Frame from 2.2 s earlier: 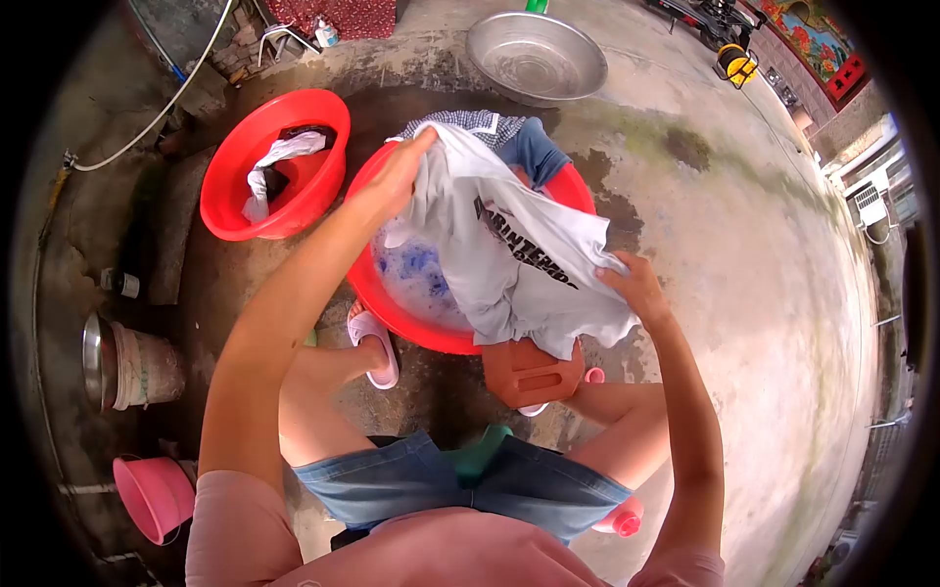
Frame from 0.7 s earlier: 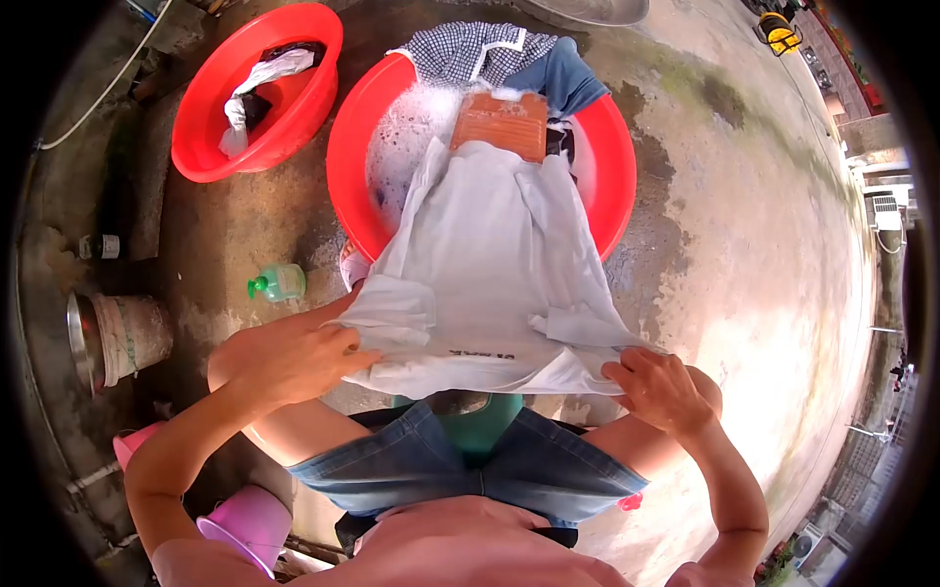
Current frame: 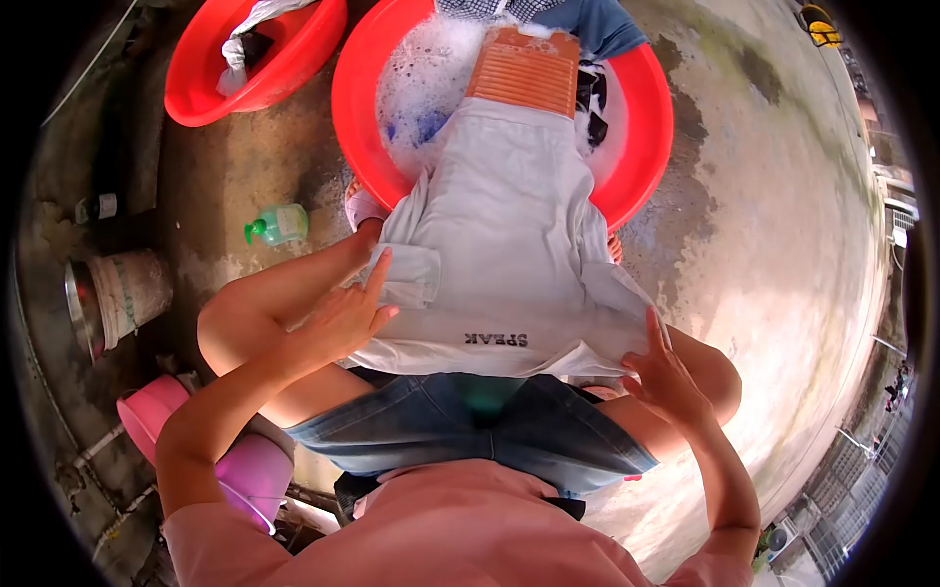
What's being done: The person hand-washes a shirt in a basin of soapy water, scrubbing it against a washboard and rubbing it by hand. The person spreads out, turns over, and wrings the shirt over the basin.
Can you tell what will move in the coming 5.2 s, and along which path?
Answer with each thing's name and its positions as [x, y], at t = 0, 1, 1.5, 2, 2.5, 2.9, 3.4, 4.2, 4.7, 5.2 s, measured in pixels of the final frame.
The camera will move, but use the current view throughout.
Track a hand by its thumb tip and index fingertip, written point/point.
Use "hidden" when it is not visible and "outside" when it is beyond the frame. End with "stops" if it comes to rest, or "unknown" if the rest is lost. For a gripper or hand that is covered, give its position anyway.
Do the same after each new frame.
white T-shirt with black lettering: [499, 249] [483, 246] [569, 175] [532, 167] [522, 167] [523, 174] [522, 169] [523, 163] [510, 169] [510, 169]
left hand: [392, 323]/[381, 258] [351, 260]/[346, 235] [490, 300]/[477, 281] [429, 266]/[398, 229] [423, 220]/[414, 215] [422, 261]/[410, 256] [437, 204]/[430, 207] [453, 279]/[473, 237] [232, 259]/[243, 267] [245, 230]/[257, 239]
right hand: [625, 380]/[629, 369] [687, 314]/[684, 301] [750, 282]/[753, 275] [721, 208]/[719, 197] [531, 245]/[525, 236] [556, 269]/[546, 258] [524, 169]/[530, 167] [544, 263]/[535, 251] [518, 296]/[515, 288] [484, 305]/[489, 296]

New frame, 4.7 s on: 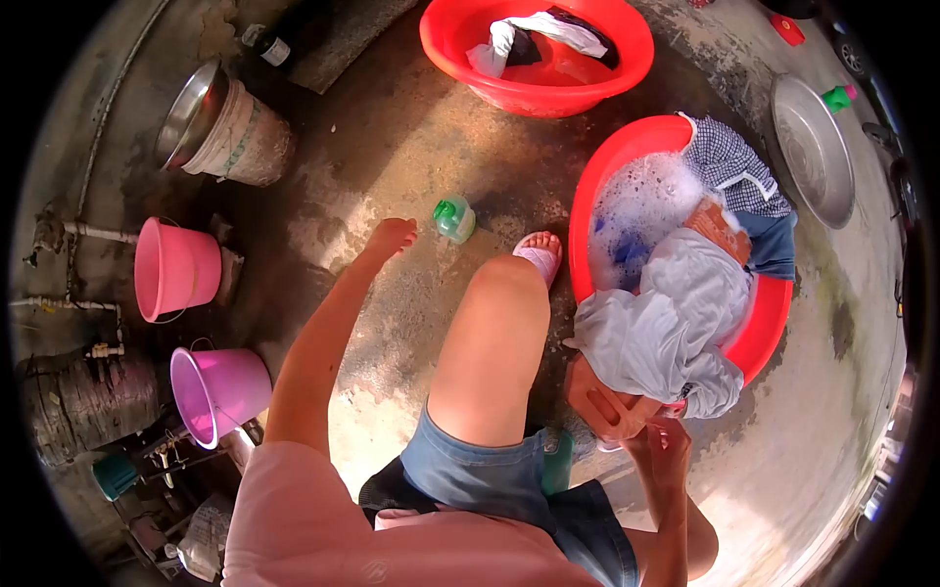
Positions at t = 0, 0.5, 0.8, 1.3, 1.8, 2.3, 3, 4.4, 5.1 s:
white T-shirt with black lettering: [668, 323] [668, 323] [668, 323] [668, 323] [677, 324] [670, 323] [672, 323] [723, 380] [725, 359]
left hand: [414, 220]/[415, 234] [441, 205]/[443, 221] [443, 204]/[444, 219] [442, 205]/[441, 223] [664, 303]/[645, 315] [659, 345]/[675, 315] [660, 325]/[667, 310] [870, 361]/[851, 393] [862, 342]/[853, 378]
right hand: [652, 428]/[652, 421] [641, 425]/[643, 420] [639, 418]/[639, 413] [637, 428]/[638, 422] [651, 405]/[654, 396] [666, 385]/[670, 377] [671, 378]/[671, 375] [852, 431]/[837, 451] [811, 384]/[809, 382]

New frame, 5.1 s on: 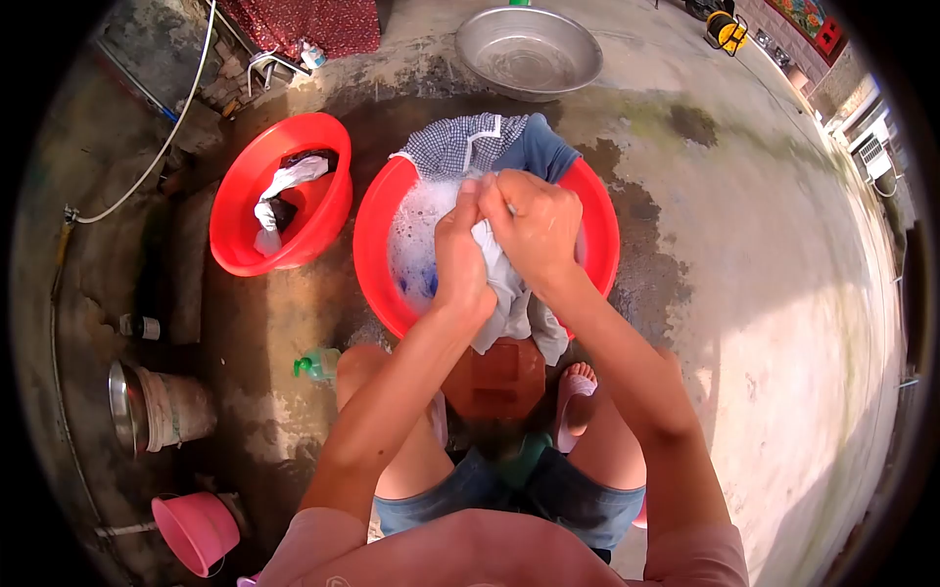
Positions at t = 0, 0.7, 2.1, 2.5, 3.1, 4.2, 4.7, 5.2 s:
white T-shirt with black lettering: [507, 286] [505, 312] [516, 275] [504, 319] [517, 284] [519, 285] [519, 287] [520, 300]
left hand: [465, 172]/[492, 198] [473, 197]/[498, 222] [467, 187]/[503, 187] [459, 191]/[488, 200] [475, 186]/[502, 204] [473, 185]/[508, 186] [469, 180]/[506, 201] [478, 197]/[500, 202]
right hand: [440, 261]/[450, 258] [473, 212]/[491, 239] [490, 177]/[514, 201] [451, 222]/[480, 244] [492, 188]/[517, 211] [503, 180]/[525, 208] [490, 189]/[516, 212] [489, 198]/[514, 221]

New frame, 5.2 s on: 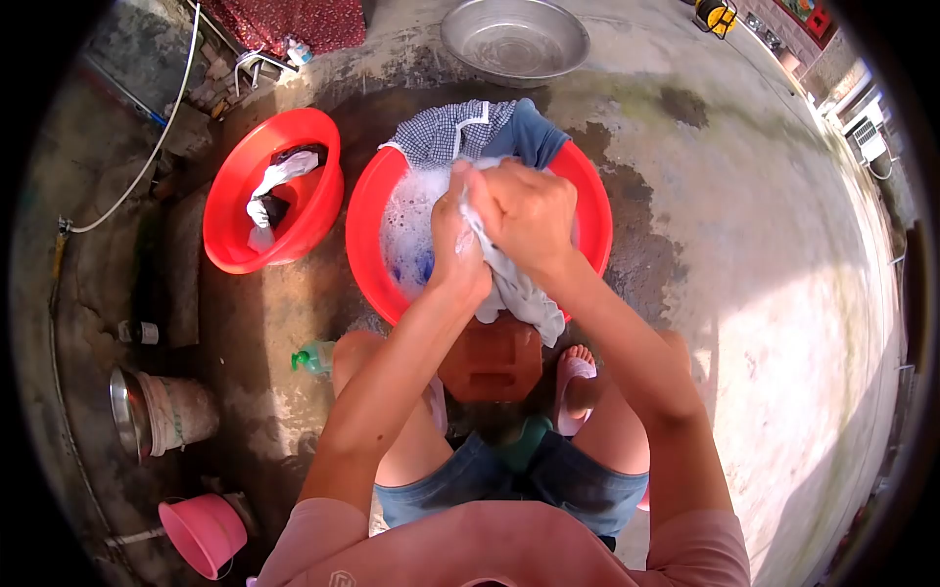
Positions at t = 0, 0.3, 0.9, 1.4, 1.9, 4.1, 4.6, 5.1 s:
white T-shirt with black lettering: [510, 279] [478, 211] [501, 267] [509, 271] [510, 280] [516, 287] [516, 265] [491, 241]
left hand: [461, 176]/[484, 180] [459, 171]/[488, 175] [455, 179]/[492, 176] [457, 183]/[489, 179] [460, 172]/[496, 175] [473, 188]/[447, 189] [467, 183]/[507, 179] [448, 196]/[459, 164]
right hand: [471, 175]/[497, 197] [446, 206]/[477, 223] [467, 180]/[493, 201] [485, 164]/[500, 200] [470, 183]/[495, 207] [453, 214]/[478, 231] [506, 175]/[500, 175] [532, 192]/[533, 189]

